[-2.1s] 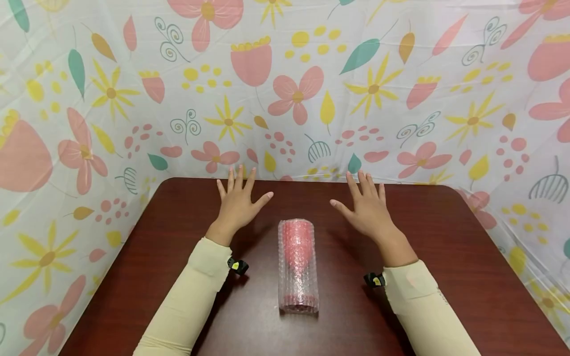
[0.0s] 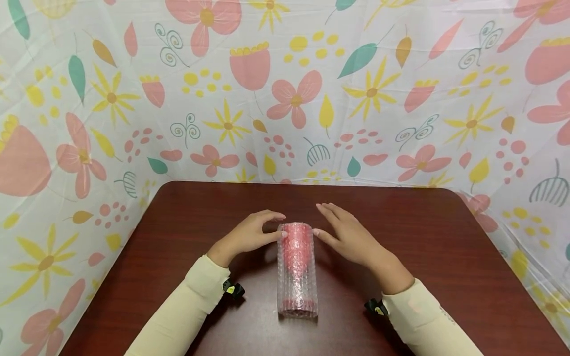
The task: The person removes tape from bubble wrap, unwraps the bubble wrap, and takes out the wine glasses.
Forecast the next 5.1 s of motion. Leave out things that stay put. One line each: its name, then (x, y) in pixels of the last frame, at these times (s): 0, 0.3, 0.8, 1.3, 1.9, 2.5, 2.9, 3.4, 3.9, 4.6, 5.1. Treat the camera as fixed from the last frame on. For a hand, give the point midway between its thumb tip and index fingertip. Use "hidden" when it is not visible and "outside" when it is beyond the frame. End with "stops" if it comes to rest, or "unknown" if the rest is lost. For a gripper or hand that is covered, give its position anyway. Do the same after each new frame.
bubble-wrapped red wine glass: (297, 270) (297, 270) (301, 269) (305, 257) (302, 238) (299, 231) (296, 230) (294, 230) (293, 229) (290, 230) (287, 228)
left hand: (295, 227) (297, 230) (301, 231) (304, 220) (298, 195) stops
right hand: (325, 218) (319, 228) (314, 233) (312, 222) (318, 206) (321, 201) (327, 198) (328, 202) stops

